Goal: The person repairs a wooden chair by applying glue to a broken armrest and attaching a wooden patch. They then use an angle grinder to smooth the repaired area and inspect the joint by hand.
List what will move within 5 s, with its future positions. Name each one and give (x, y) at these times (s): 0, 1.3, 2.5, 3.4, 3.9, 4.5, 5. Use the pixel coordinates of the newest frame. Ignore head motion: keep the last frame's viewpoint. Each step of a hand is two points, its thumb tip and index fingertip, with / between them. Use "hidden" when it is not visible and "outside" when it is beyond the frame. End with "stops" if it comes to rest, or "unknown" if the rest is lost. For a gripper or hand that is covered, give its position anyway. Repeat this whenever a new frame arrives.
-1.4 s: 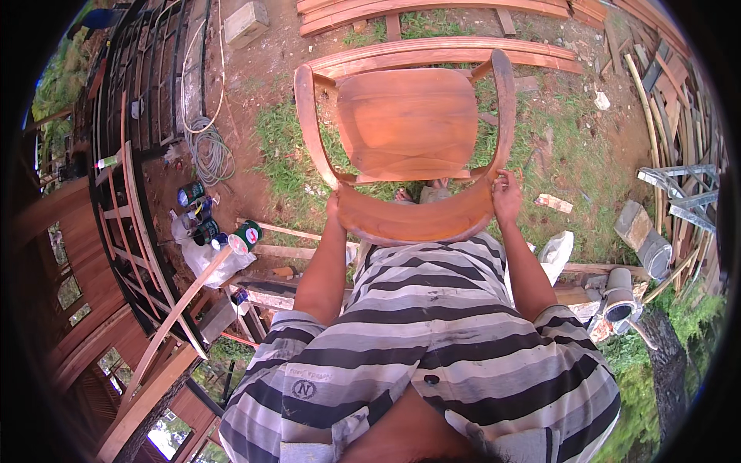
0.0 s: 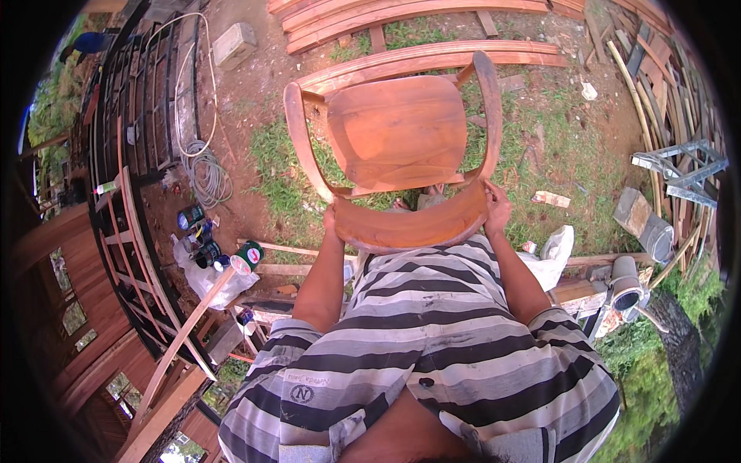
right hand: (486, 190)/(490, 180) (481, 178)/(482, 176) (482, 178)/(482, 177) (484, 181)/(484, 179) (483, 178)/(487, 187) stops

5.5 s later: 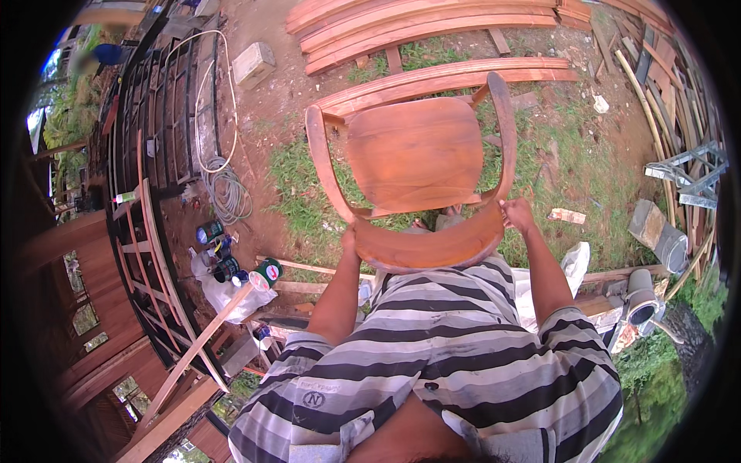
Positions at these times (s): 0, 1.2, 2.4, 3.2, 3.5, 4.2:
right hand: (500, 200)/(500, 212) (494, 192)/(498, 191) (489, 191)/(493, 188) (490, 192)/(498, 186) stops

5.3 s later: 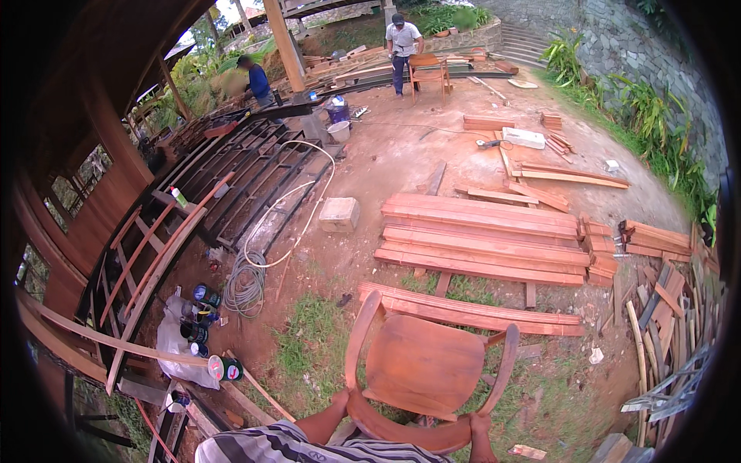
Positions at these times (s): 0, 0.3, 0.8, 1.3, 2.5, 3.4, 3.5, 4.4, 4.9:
white glue bottle with green label and red cap: (179, 197) (179, 197) (179, 197) (179, 197) (179, 197) (178, 190) (178, 191) (238, 108) (277, 100)
left hand: (349, 388)/(352, 391) (353, 388)/(359, 392) (319, 381)/(323, 385) (238, 406)/(249, 411) (242, 280)/(241, 284) (187, 198)/(177, 205) (186, 197)/(176, 202) (236, 116)/(239, 118) (280, 107)/(284, 111)
right hand: (470, 412)/(476, 413) (472, 413)/(478, 413) (437, 384)/(455, 378) (380, 349)/(398, 330) (348, 275)/(352, 274) (286, 199)/(288, 205) (283, 199)/(285, 204) (313, 174)/(314, 179) (314, 190)/(314, 194)

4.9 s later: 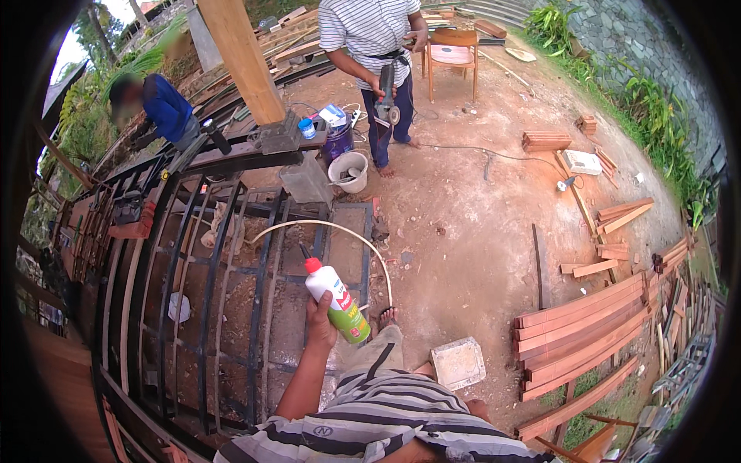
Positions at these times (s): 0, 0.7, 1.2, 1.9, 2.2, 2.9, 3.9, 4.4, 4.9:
white glue bottle with green label and red cap: (337, 303) (431, 175) (507, 129) (504, 65) (509, 55) (496, 36) (469, 42) stops
left hand: (328, 293)/(330, 281) (442, 179)/(434, 166) (515, 134)/(503, 126) (510, 69)/(500, 65) (513, 54)/(507, 49) (484, 27)/(478, 26) (426, 39)/(423, 43) stops
right hand: (464, 404)/(466, 408) (478, 339)/(478, 344) (536, 247)/(532, 251) (506, 91)/(506, 87) (505, 65)/(505, 64) (492, 39)/(494, 37) (469, 47)/(467, 44) stops

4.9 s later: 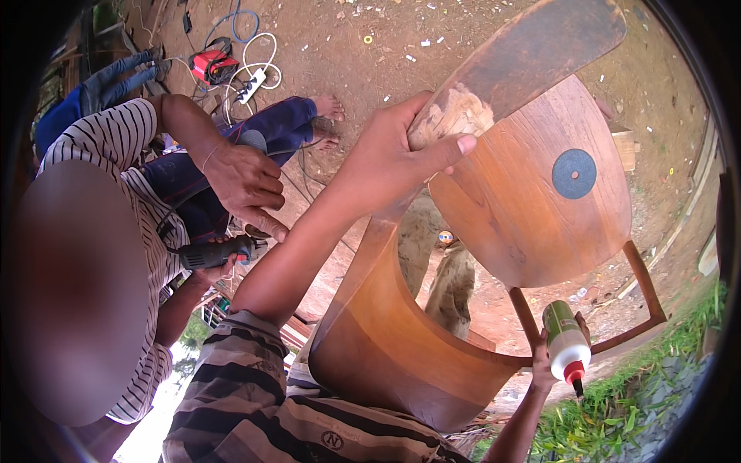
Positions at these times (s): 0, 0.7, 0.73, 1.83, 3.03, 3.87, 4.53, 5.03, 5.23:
left hand: (477, 144)/(462, 123) (476, 145)/(459, 137) (472, 149)/(457, 140) (462, 130)/(457, 143) (467, 137)/(453, 147) (417, 216)/(414, 160) (423, 179)/(424, 152) (409, 201)/(401, 161) (416, 191)/(402, 152)

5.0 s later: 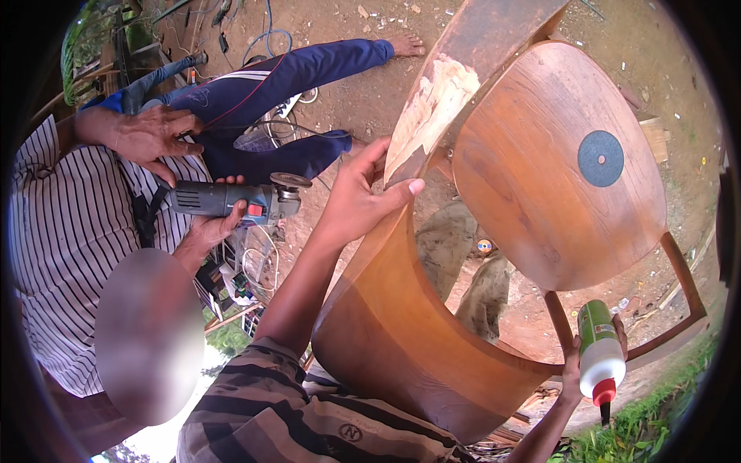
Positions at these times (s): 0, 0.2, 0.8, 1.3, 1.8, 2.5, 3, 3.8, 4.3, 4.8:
white glue bottle with green label and red cap: hidden hidden hidden (599, 353) (600, 356) (607, 330) (587, 439) (322, 439) (314, 402) (338, 390)
dark angle grinder with red switch: (232, 200) (232, 200) (232, 200) (232, 200) (232, 200) (232, 200) (232, 200) (232, 200) (276, 228) (507, 228)
left hand: (419, 182)/(412, 144) (425, 171)/(412, 135) (426, 156)/(384, 151) (421, 163)/(385, 124) (423, 147)/(387, 107) (343, 310)/(343, 302) (346, 386)/(348, 373) (301, 460)/(287, 435) outside/(204, 399) outside/(340, 361)

